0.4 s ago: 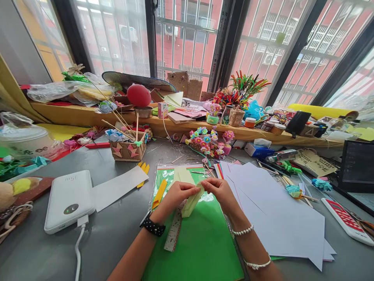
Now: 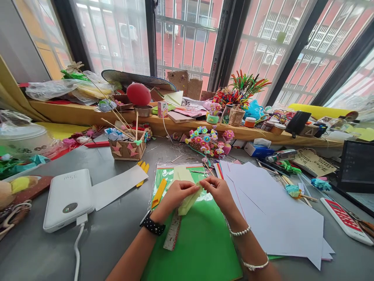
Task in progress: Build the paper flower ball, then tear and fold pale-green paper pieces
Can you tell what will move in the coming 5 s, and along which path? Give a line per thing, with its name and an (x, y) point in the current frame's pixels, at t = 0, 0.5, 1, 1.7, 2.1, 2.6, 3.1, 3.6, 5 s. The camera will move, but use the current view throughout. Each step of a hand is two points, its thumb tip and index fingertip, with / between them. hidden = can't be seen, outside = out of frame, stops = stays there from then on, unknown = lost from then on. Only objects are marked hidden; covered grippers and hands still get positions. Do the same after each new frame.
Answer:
folded pale-green paper piece: (189, 201) (189, 203) (189, 203) (189, 202) (190, 201) (189, 202) (189, 202) (191, 201) (198, 180)
left hand: (201, 188)/(198, 197) (201, 189)/(200, 198) (202, 190)/(198, 199) (201, 189)/(199, 198) (201, 189)/(201, 198) (200, 188)/(200, 197) (200, 188)/(199, 198) (201, 188)/(199, 196) (192, 176)/(189, 179)

